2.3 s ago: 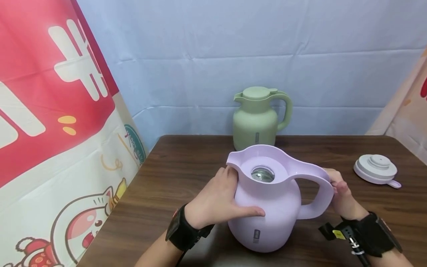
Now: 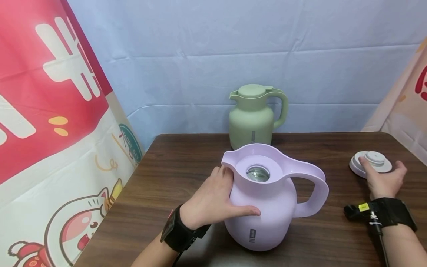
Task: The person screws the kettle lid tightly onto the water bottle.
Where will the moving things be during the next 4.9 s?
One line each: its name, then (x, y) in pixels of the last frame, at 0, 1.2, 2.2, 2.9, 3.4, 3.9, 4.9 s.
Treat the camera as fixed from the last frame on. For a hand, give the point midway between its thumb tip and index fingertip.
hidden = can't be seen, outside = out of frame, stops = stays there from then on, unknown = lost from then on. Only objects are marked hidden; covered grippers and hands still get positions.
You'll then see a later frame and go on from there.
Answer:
purple and white kettle lid: (370, 164) (358, 165) (373, 126) hidden hidden (344, 143) hidden
right hand: (385, 159) (369, 166) (384, 129) unknown

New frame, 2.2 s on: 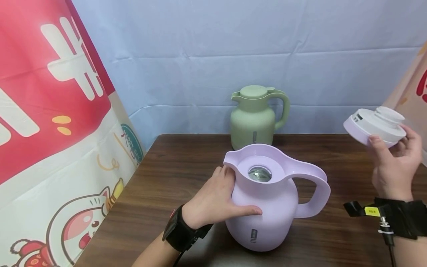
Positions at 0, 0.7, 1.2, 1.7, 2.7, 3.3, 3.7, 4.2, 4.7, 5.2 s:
purple and white kettle lid: (375, 128) hidden hidden (348, 143) hidden (282, 156) (277, 159) (270, 162) (266, 162) (264, 162)

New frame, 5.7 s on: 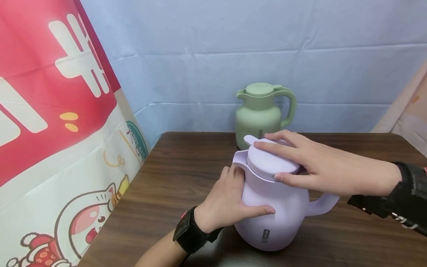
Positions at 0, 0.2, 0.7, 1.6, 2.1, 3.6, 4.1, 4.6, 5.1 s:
right hand: (272, 162) (270, 163) (276, 163) (292, 165) (296, 171) unknown

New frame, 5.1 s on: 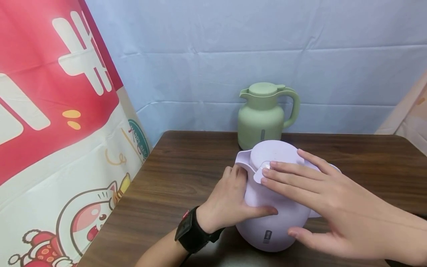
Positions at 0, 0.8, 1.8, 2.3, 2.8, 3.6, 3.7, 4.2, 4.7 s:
right hand: (287, 207) (270, 194) (265, 174) (269, 166) (272, 170) (293, 165) (296, 164) stops

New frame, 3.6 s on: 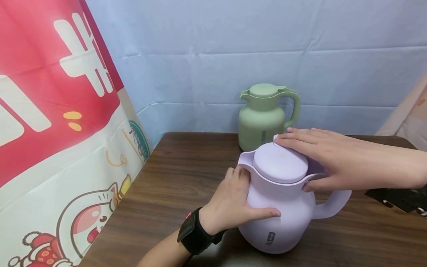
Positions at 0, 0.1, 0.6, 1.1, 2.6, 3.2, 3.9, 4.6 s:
right hand: (295, 166) (297, 165) (298, 162) (300, 165) (314, 167) (321, 169) (329, 166) (317, 164)

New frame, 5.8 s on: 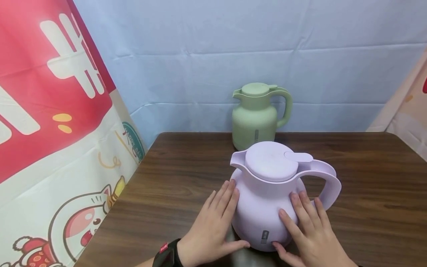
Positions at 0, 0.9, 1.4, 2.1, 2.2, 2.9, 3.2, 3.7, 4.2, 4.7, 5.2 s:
purple thermos kettle: (268, 201) (280, 190) (289, 181) (296, 173) (297, 171) (304, 163) (307, 158) (310, 153) (313, 148) (317, 142) (319, 138)
purple and white kettle lid: (272, 160) (284, 150) (295, 141) (304, 134) (305, 133) (312, 124) (314, 119) (317, 115) (321, 110) (325, 105) (328, 102)
left hand: (248, 216) (262, 203) (273, 193) (283, 185) (284, 184) (289, 172) (291, 166) (296, 161) (300, 160) (305, 163) (307, 158)
right hand: (283, 226) (290, 214) (298, 202) (305, 191) (305, 191) (307, 179) (309, 172) (313, 166) (317, 159) (320, 152) (323, 148)

